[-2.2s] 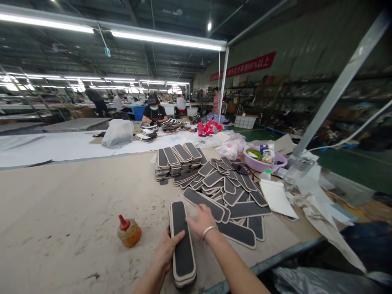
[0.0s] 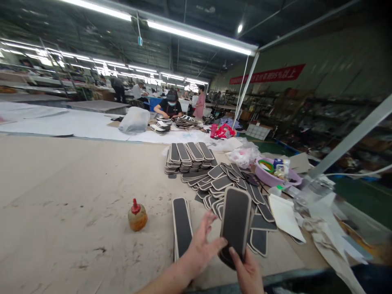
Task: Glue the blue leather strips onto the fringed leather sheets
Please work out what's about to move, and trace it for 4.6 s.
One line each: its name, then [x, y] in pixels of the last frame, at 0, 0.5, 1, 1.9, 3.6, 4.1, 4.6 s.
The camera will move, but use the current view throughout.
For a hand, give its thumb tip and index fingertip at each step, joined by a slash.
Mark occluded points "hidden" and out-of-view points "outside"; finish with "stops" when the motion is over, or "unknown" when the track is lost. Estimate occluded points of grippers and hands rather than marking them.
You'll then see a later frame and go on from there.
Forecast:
small bunch of dark leather strips with beige edges: [235, 225] [231, 228] [185, 230] stops
few dark leather strips with beige edges: hidden hidden hidden hidden [236, 186] [236, 195] [232, 241]
left hand: [225, 240]/[213, 210] [210, 240]/[207, 218] [178, 219]/[179, 214] [170, 226]/[166, 220] unknown
right hand: [231, 247]/[227, 239] [226, 246]/[231, 230] [189, 233]/[190, 219] [238, 209]/[243, 205] unknown

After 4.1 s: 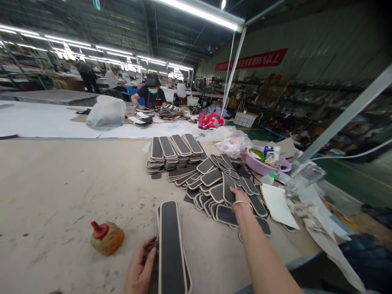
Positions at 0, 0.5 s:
few dark leather strips with beige edges: [229, 190] [228, 248]
right hand: [234, 184]/[234, 186] [234, 261]/[229, 232]

